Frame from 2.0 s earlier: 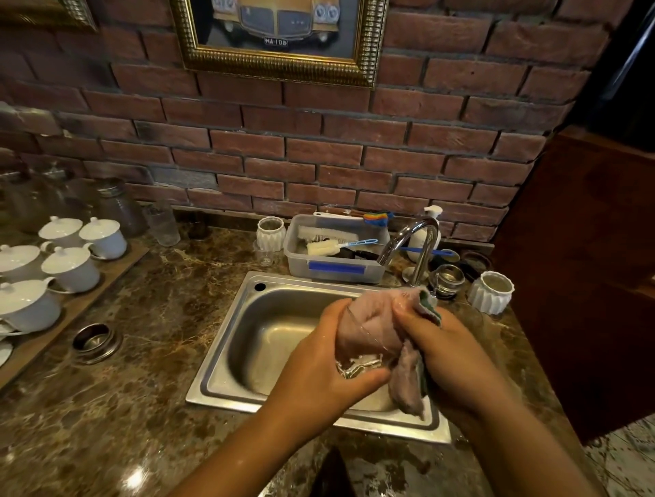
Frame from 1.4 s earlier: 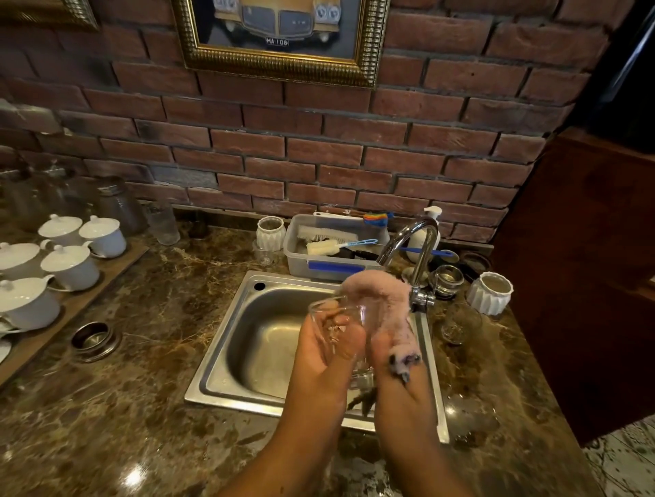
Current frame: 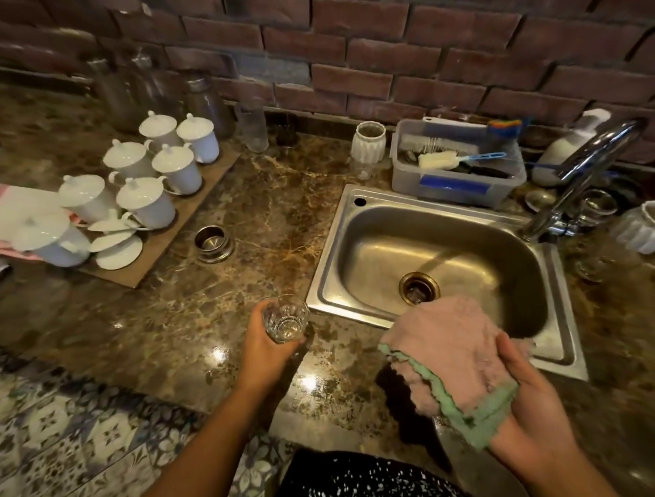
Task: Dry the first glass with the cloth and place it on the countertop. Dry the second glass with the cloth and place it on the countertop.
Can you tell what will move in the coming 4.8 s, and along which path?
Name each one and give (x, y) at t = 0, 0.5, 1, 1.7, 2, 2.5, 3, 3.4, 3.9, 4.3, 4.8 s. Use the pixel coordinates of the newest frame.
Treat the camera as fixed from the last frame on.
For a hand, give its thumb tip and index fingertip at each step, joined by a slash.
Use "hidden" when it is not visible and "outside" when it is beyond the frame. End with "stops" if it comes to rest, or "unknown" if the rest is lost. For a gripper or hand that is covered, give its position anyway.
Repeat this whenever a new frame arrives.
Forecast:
clear faceted drinking glass: (600, 261) (600, 261) (600, 261) (600, 261) (600, 261) (610, 262) (621, 266) outside outside (653, 257) (608, 239)
pink and green cloth: (450, 364) (446, 365) (524, 367) outside outside outside outside outside outside (652, 291) outside
left hand: (304, 343)/(282, 305) (304, 341)/(276, 304) (378, 327)/(349, 295) outside outside (629, 278)/(643, 239) (642, 278)/outside outside outside outside outside
right hand: (502, 347)/(441, 332) (489, 343)/(441, 337) (558, 333)/(494, 326) outside outside outside/(654, 328) outside outside outside (640, 206)/(577, 217) outside

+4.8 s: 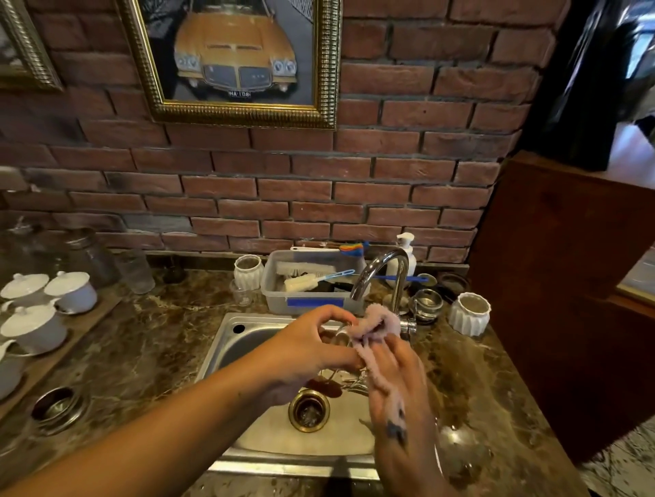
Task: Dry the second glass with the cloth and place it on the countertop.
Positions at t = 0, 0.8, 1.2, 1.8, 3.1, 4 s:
clear faceted drinking glass: (344, 359) (402, 390) (403, 355) (410, 375) (410, 377) (364, 331)
pink and green cloth: (379, 343) (402, 381) (413, 399) (415, 423) (423, 439) (403, 359)
left hand: (372, 360)/(367, 325) (392, 414)/(447, 369) (413, 369)/(432, 306) (413, 388)/(448, 341) (404, 390)/(452, 331) (383, 356)/(345, 303)

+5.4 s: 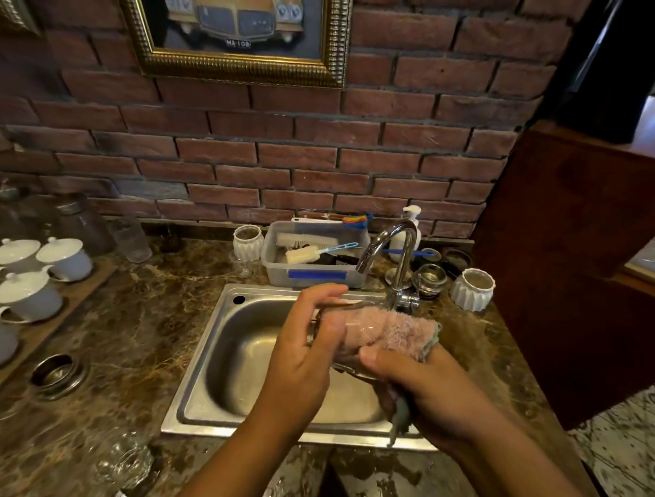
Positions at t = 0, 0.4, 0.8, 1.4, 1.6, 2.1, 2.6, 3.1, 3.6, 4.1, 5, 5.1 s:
clear faceted drinking glass: (350, 336) (350, 356) (372, 362) (371, 369) (366, 374) (361, 371) (351, 375) (352, 392) (338, 437) (311, 411) (196, 460) (197, 459)
pink and green cloth: (394, 338) (383, 372) (437, 391) (425, 413) (430, 412) (396, 418) (386, 401) (399, 411) (384, 400) (387, 418) (328, 478) (325, 481)
left hand: (339, 314)/(350, 290) (350, 305)/(372, 337) (365, 339)/(374, 329) (360, 327)/(375, 335) (358, 353)/(368, 337) (339, 319)/(361, 338) (343, 335)/(367, 343) (354, 399)/(357, 357) (346, 397)/(372, 410) (343, 454)/(308, 384) (218, 492)/(188, 442) (220, 492)/(189, 442)
right hand: (351, 366)/(354, 352) (369, 394)/(349, 358) (382, 403)/(368, 375) (371, 402)/(360, 399) (372, 405)/(361, 380) (350, 417)/(332, 397) (350, 424)/(348, 400) (363, 412)/(356, 409) (367, 366)/(348, 368) (410, 381)/(377, 377) (386, 436)/(342, 429) (380, 435)/(337, 431)

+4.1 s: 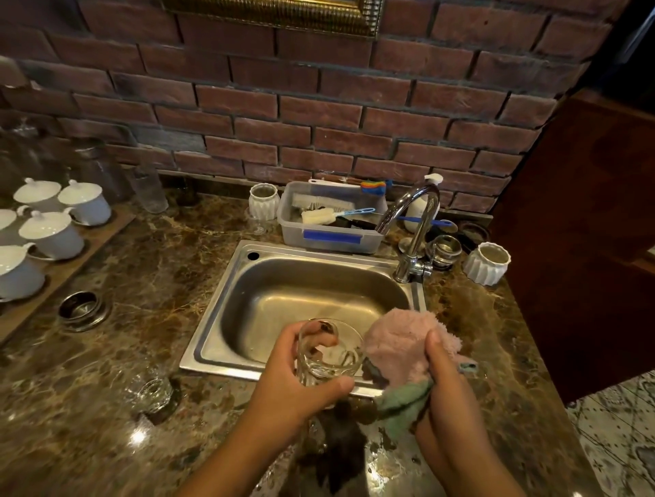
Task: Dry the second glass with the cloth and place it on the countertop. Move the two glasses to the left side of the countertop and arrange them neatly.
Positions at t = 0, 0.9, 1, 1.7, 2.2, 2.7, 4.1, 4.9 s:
clear faceted drinking glass: (145, 389) (145, 389) (145, 389) (145, 389) (145, 389) (145, 389) (145, 389) (163, 386)
clear faceted drinking glass: (330, 351) (213, 393) (214, 393) (216, 389) (216, 389) (216, 389) (216, 389) (209, 388)
pink and green cloth: (407, 359) (361, 412) (357, 414) (346, 427) (348, 455) (339, 470) (347, 446) (367, 441)
left hand: (360, 389)/(328, 328) (233, 422)/(207, 377) (235, 422)/(207, 377) (283, 377)/(303, 403) (333, 426)/(342, 424) (314, 443)/(301, 404) (253, 490)/(262, 449) (142, 409)/(169, 351)
right hand: (428, 331)/(394, 328) (395, 384)/(352, 376) (389, 384)/(348, 378) (368, 399)/(332, 385) (368, 418)/(349, 425) (398, 447)/(394, 436) (298, 475)/(308, 432) (184, 409)/(207, 357)

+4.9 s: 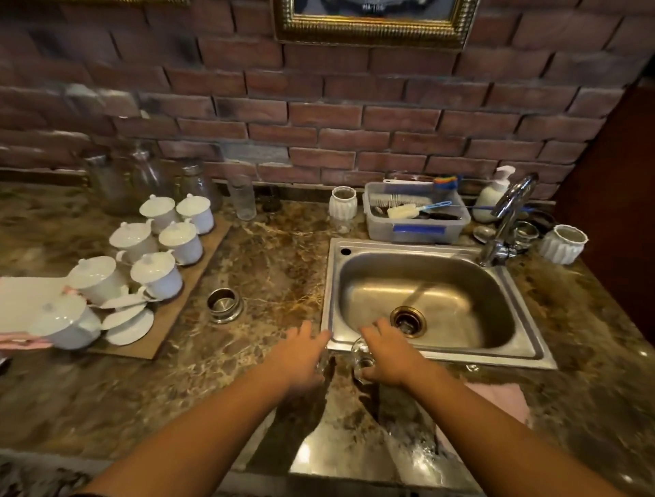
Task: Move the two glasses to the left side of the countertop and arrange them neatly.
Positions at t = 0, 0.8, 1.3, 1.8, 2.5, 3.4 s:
clear faceted drinking glass: (321, 361) (292, 364) (105, 458) outside outside (70, 380)
clear faceted drinking glass: (363, 360) (339, 351) (186, 399) (42, 446) (65, 401) (93, 383)
left hand: (324, 375)/(331, 329) (291, 371)/(295, 335) (110, 477)/(95, 430) outside outside (30, 398)/(63, 361)
right hand: (359, 373)/(361, 332) (333, 366)/(328, 328) (181, 427)/(165, 380) (2, 484)/(12, 412) (26, 433)/(46, 379) (57, 397)/(86, 357)

